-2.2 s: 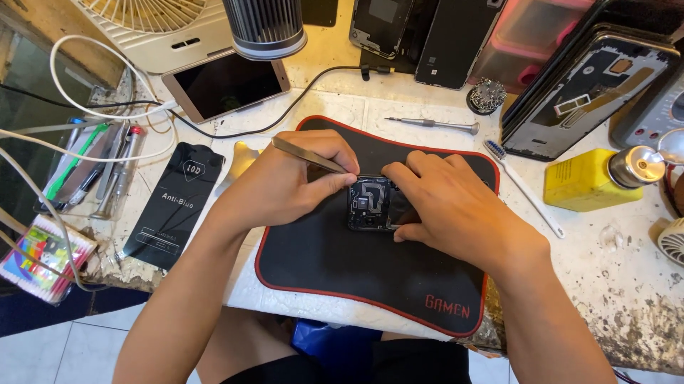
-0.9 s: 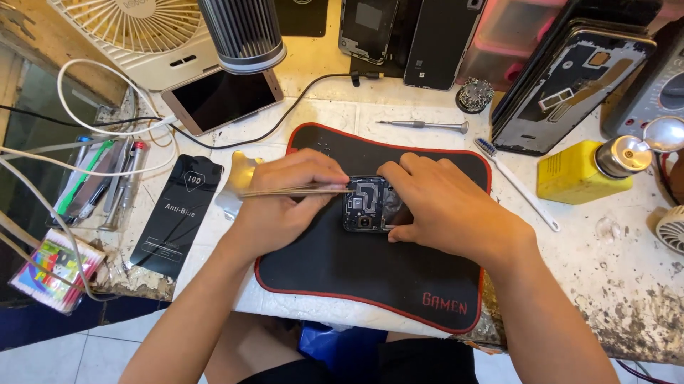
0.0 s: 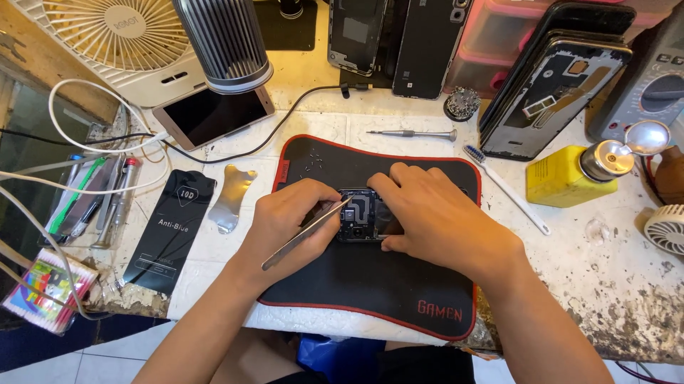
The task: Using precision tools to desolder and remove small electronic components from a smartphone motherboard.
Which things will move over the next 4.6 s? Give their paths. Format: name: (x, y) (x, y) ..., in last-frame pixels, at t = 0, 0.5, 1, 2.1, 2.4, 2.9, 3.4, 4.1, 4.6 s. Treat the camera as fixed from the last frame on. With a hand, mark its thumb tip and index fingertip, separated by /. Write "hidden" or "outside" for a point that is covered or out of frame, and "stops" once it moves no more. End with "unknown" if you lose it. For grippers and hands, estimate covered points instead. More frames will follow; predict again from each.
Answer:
metal tweezers: (306, 233) (318, 243) (296, 193) (286, 183) (286, 181) (285, 176) (280, 173) (262, 164) (260, 162)
opened smartphone with exposed motherboard and battery: (389, 218) (389, 219) (385, 224) (382, 223) (381, 222) (375, 223) (369, 226) (363, 232) (368, 229)
left hand: (336, 206)/(337, 204) (334, 206)/(326, 213) (336, 199)/(329, 210) (337, 201)/(327, 209) (336, 197)/(325, 205) (329, 196)/(322, 200) (323, 187)/(327, 193) (311, 177)/(311, 185) (309, 173)/(312, 182)
right hand: (388, 244)/(379, 202) (388, 246)/(378, 200) (389, 248)/(375, 200) (387, 247)/(363, 190) (386, 247)/(362, 189) (381, 251)/(354, 187) (363, 204)/(363, 193) (361, 206)/(364, 210) (367, 195)/(369, 205)

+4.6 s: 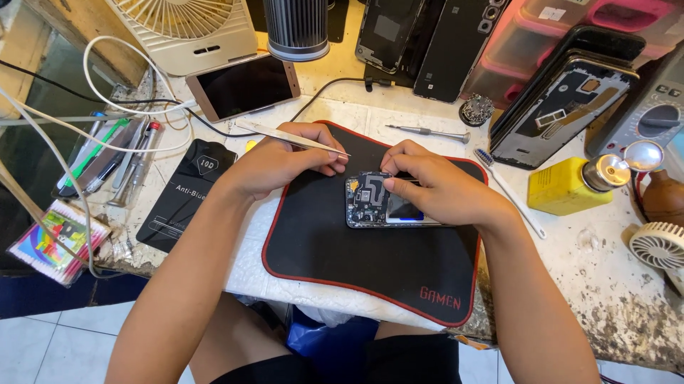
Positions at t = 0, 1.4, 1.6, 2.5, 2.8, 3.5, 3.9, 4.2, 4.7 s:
metal tweezers: (292, 138) (278, 126) stops
opened smartphone with exposed motherboard and battery: (400, 205) (374, 229) stops
black plastic motherboard cover with foil flap: (375, 199) (394, 187) (393, 183) (400, 166) (401, 168) (414, 207) (432, 182) (434, 189) (430, 194)
left hand: (337, 154)/(338, 163) (324, 136)/(320, 145) (324, 137)/(321, 147) (327, 140)/(328, 147) stops
right hand: (387, 182)/(387, 192) (397, 205)/(434, 230) (397, 201)/(434, 221) (424, 173)/(439, 165) (411, 167)/(434, 158) (419, 248)/(413, 260) (445, 215)/(428, 228) (435, 232)/(425, 237) (435, 234)/(428, 246)

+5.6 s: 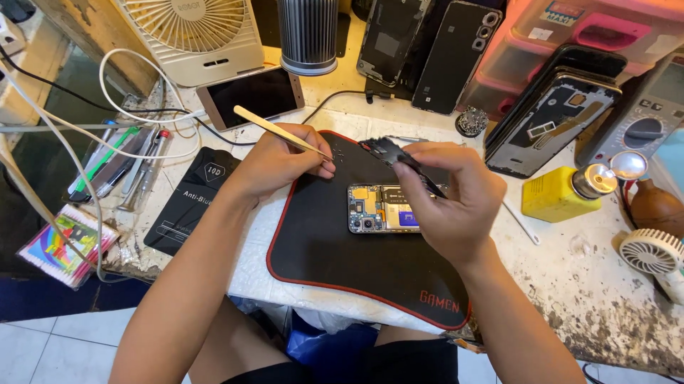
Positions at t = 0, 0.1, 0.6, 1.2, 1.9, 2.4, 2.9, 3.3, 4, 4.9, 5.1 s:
metal tweezers: (283, 132) (285, 124) (324, 111) (334, 138) (356, 128) hidden hidden hidden hidden hidden hidden
opened smartphone with exposed motherboard and battery: (400, 210) (400, 210) (400, 210) (400, 210) (400, 210) (397, 214) (515, 116) (501, 118) (537, 125) (567, 125) (555, 128)
black plastic motherboard cover with foil flap: (398, 158) (392, 158) (350, 180) (340, 191) (357, 163) (337, 132) stops
left hand: (324, 153)/(321, 158) (324, 158)/(319, 158) (323, 146)/(319, 135) (324, 151)/(323, 152) (352, 193)/(349, 130) (334, 164)/(316, 110) stops
right hand: (400, 166)/(419, 159) (393, 162)/(412, 150) (361, 172)/(363, 156) (347, 177)/(346, 169) (388, 140)/(377, 131) (405, 244)/(404, 182) (534, 125)/(451, 102) (525, 105)/(438, 97) (535, 113)/(455, 109) (538, 107)/(466, 112) (536, 113)/(456, 111)

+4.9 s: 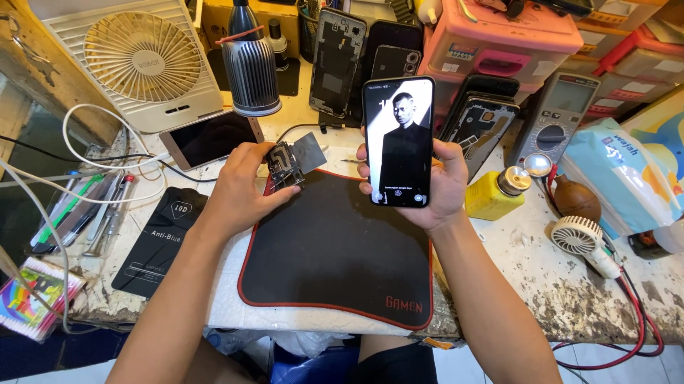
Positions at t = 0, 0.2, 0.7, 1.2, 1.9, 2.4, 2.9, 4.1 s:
opened smartphone with exposed motherboard and battery: (399, 142) (395, 144) (395, 147) (366, 164) (375, 168) (382, 150) (366, 147) (367, 157)
black plastic motherboard cover with foil flap: (293, 161) (292, 160) (292, 161) (283, 154) hidden hidden hidden (335, 153)
left hand: (294, 188)/(271, 145) (294, 188)/(271, 145) (295, 187)/(271, 146) (282, 183)/(259, 140) (343, 201)/(329, 156) (357, 165)/(371, 159) (350, 172)/(362, 163) (354, 181)/(358, 172)
right hand: (439, 127)/(385, 136) (438, 132)/(379, 136) (437, 142)/(376, 141) (365, 211)/(374, 125) (354, 198)/(382, 129) (359, 187)/(398, 125) (382, 162)/(371, 152) (370, 161)/(374, 164)

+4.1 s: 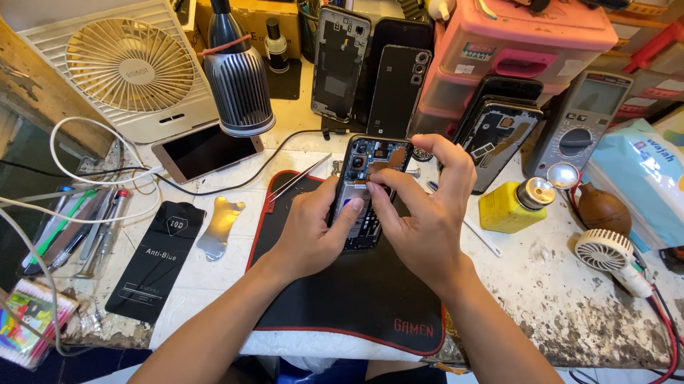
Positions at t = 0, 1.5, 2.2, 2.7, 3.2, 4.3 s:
opened smartphone with exposed motherboard and battery: (369, 190) (354, 192) (352, 178) (365, 188) (367, 193) (355, 194)
left hand: (358, 200)/(362, 187) (343, 191)/(364, 182) (340, 181)/(341, 172) (355, 196)/(353, 183) (354, 197)/(357, 187) (365, 197)/(360, 177)
right hand: (375, 179)/(379, 181) (366, 225)/(361, 170) (377, 182)/(362, 171) (380, 172)/(368, 173) (378, 175)/(369, 178) (389, 169)/(380, 166)

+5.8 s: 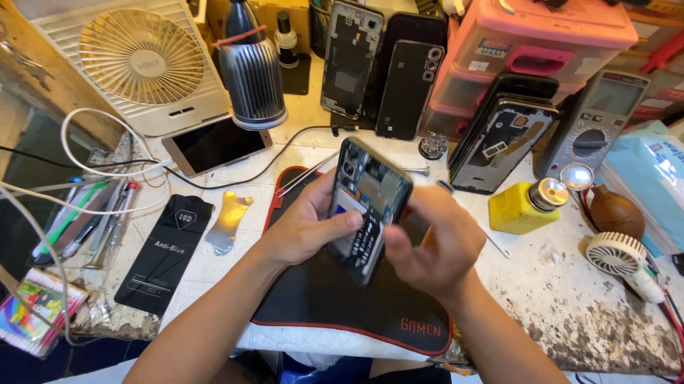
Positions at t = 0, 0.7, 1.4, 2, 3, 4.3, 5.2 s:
opened smartphone with exposed motherboard and battery: (363, 208) (322, 276) (367, 204) (354, 187) stops
left hand: (362, 217)/(373, 183) (325, 271)/(363, 263) (371, 211)/(375, 203) (362, 183)/(364, 179) (361, 181)/(359, 176) (355, 180)/(357, 176) (361, 182)/(360, 177)
right hand: (382, 227)/(393, 198) (309, 317)/(309, 316) (404, 187)/(396, 157) (379, 178)/(374, 166) (379, 173)/(378, 176) (376, 175)/(374, 170) (379, 176)/(378, 181)

